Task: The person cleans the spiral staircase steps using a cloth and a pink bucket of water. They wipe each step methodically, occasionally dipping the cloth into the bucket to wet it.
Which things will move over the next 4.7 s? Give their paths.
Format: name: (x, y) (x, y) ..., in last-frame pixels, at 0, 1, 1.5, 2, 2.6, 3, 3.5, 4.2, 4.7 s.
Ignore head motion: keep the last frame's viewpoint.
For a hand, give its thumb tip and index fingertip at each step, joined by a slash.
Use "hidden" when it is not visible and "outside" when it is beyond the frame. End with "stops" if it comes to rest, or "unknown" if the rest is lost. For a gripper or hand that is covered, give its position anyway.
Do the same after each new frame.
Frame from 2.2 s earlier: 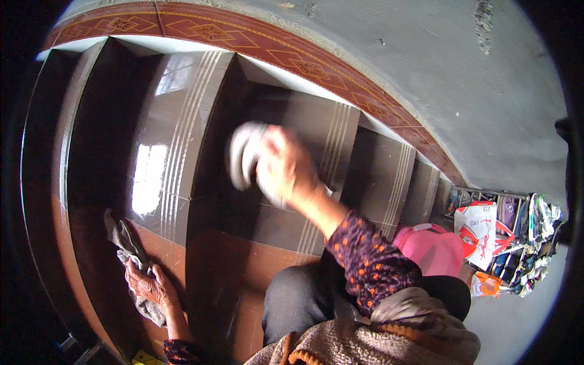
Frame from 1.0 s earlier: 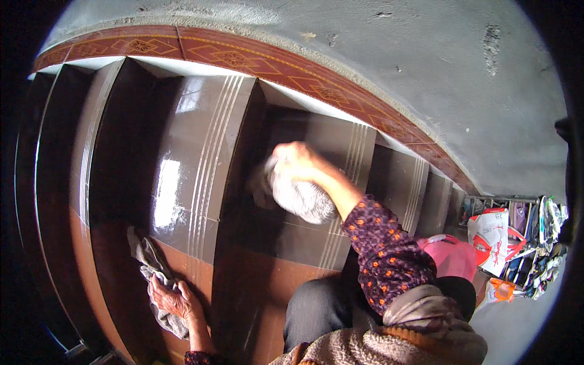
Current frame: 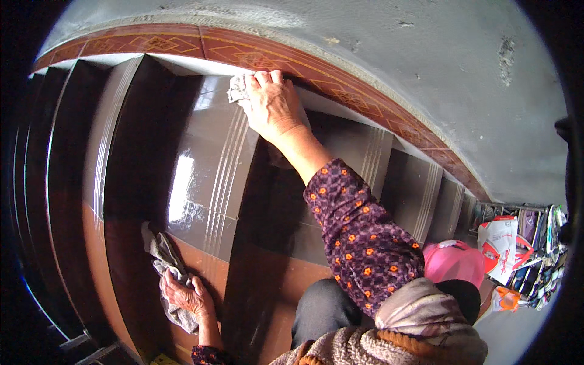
off-white cloth: (243, 91) (299, 144) (289, 152) (274, 123) (205, 182) (205, 108) (215, 90) (198, 140) (218, 153)
right hand: (252, 100)/(252, 82) (306, 110)/(300, 91) (283, 167)/(287, 157) (279, 150)/(285, 125) (211, 211)/(193, 193) (216, 116)/(204, 97) (252, 110)/(244, 81) (194, 165)/(193, 153) (225, 161)/(224, 147)

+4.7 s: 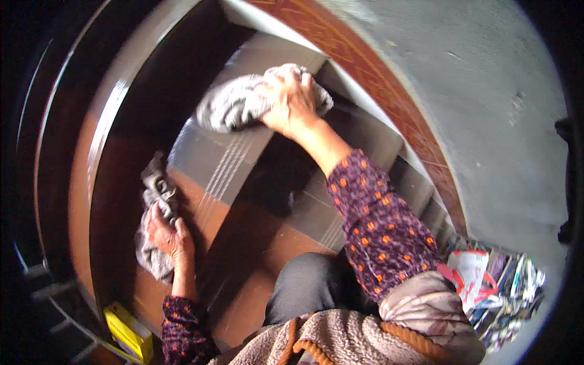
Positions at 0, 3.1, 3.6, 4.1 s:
off-white cloth: (251, 100) (416, 175) (388, 139) (430, 149)
right hand: (255, 110)/(257, 97) (436, 171)/(431, 162) (414, 135)/(402, 122) (427, 134)/(427, 127)

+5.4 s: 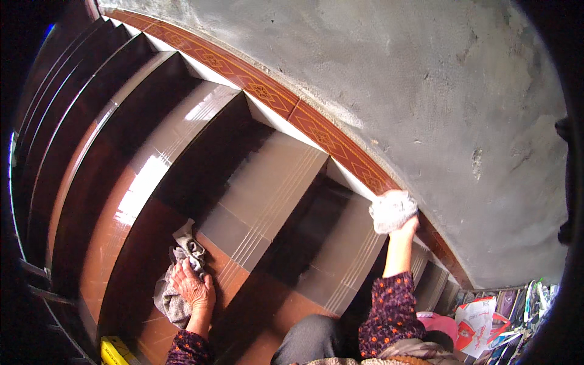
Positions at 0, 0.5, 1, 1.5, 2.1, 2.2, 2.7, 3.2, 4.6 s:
off-white cloth: (392, 211) (241, 109) (222, 63) (319, 152) (230, 226) (238, 205) (342, 195) (297, 275) (334, 273)
left hand: (206, 277)/(185, 259) (212, 282)/(190, 264) (215, 287)/(193, 268) (210, 278)/(189, 260) (204, 277)/(185, 259) (203, 278)/(184, 259) (203, 278)/(184, 259) (193, 272)/(177, 255) (191, 268)/(175, 252)
right hand: (411, 198)/(399, 192) (245, 127)/(239, 109) (219, 74)/(221, 70) (319, 159)/(315, 155) (223, 248)/(218, 237) (233, 222)/(229, 212) (350, 201)/(347, 194) (281, 291)/(280, 286) (317, 273)/(318, 270)

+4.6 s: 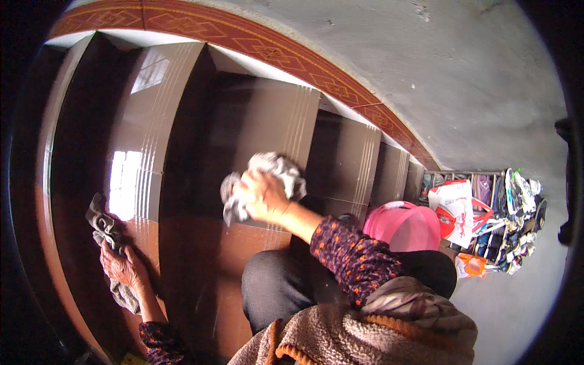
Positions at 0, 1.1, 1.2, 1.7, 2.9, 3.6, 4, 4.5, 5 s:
off-white cloth: (265, 182) (353, 128) (344, 122) (265, 134) (267, 131) (266, 133) (265, 132) (266, 130) (269, 126)
grey-brown cloth: (111, 254) (112, 251) (112, 251) (127, 207) (95, 189) (108, 283) (86, 210) (106, 303) (98, 241)
left hand: (122, 246)/(101, 238) (125, 242)/(106, 237) (124, 241)/(106, 236) (159, 143)/(133, 131) (110, 148)/(99, 137) (91, 256)/(81, 253) (84, 215)/(81, 203) (98, 290)/(90, 286) (113, 222)/(100, 215)
right hand: (245, 189)/(245, 185) (349, 108)/(348, 99) (348, 108)/(352, 97) (255, 146)/(248, 131) (260, 150)/(252, 135) (257, 150)/(250, 134) (262, 151)/(253, 135) (261, 148)/(253, 132) (267, 140)/(257, 125)

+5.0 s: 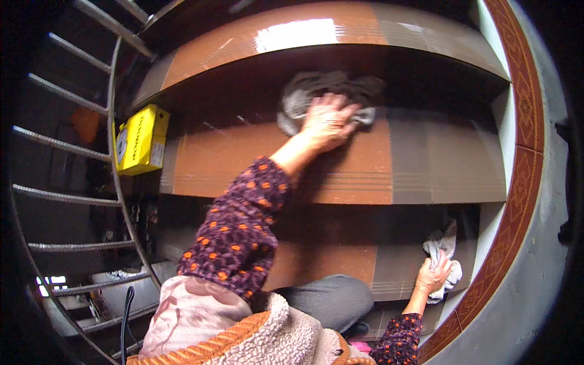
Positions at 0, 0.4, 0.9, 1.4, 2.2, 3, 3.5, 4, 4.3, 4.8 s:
off-white cloth: (443, 260) (443, 256) (442, 257) (439, 264) (442, 261) (444, 268) (435, 265) (435, 276) (435, 286) (435, 286)
grey-brown cloth: (324, 100) (178, 211) (330, 177) (428, 180) (460, 155) (440, 153) (445, 136) (442, 138) (435, 117) (374, 223)
left hand: (353, 126)/(355, 106) (175, 188)/(171, 181) (356, 134)/(345, 101) (466, 127)/(465, 119) (462, 172)/(472, 157) (434, 162)/(442, 148) (446, 142)/(454, 127) (435, 144)/(444, 128) (427, 128)/(438, 120) (368, 231)/(384, 219)
right hand: (431, 260)/(442, 250) (433, 257)/(443, 248) (428, 257)/(440, 249) (424, 261)/(437, 255) (424, 255)/(438, 248) (430, 247)/(441, 246) (421, 247)/(431, 247) (408, 268)/(434, 273) (390, 323)/(413, 328) outside

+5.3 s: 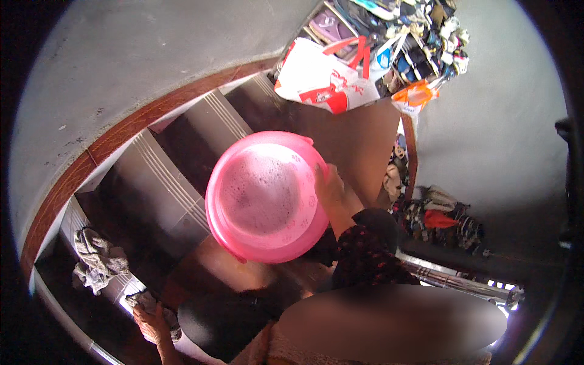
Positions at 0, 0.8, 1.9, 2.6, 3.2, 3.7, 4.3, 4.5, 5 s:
grey-brown cloth: (153, 312) (151, 321) (325, 332) (360, 306) (352, 267) (380, 214) (343, 195) (330, 171) (325, 71)
pink plastic bucket: (268, 196) (268, 204) (272, 194) (368, 131) (376, 131) (359, 135) stops
left hand: (158, 304)/(138, 306) (153, 315)/(136, 314) (329, 344)/(297, 346) (368, 316)/(326, 323) (361, 266)/(322, 278) (387, 211)/(361, 214) (325, 177)/(306, 178) (308, 157)/(292, 164) (320, 82)/(297, 95)
right hand: (314, 168)/(323, 168) (313, 177)/(317, 171) (282, 212)/(264, 206) (383, 166)/(378, 155) (380, 151)/(384, 150) (389, 166)/(392, 158) (352, 130)/(346, 129) (310, 126)/(301, 125) (269, 88)/(262, 90)

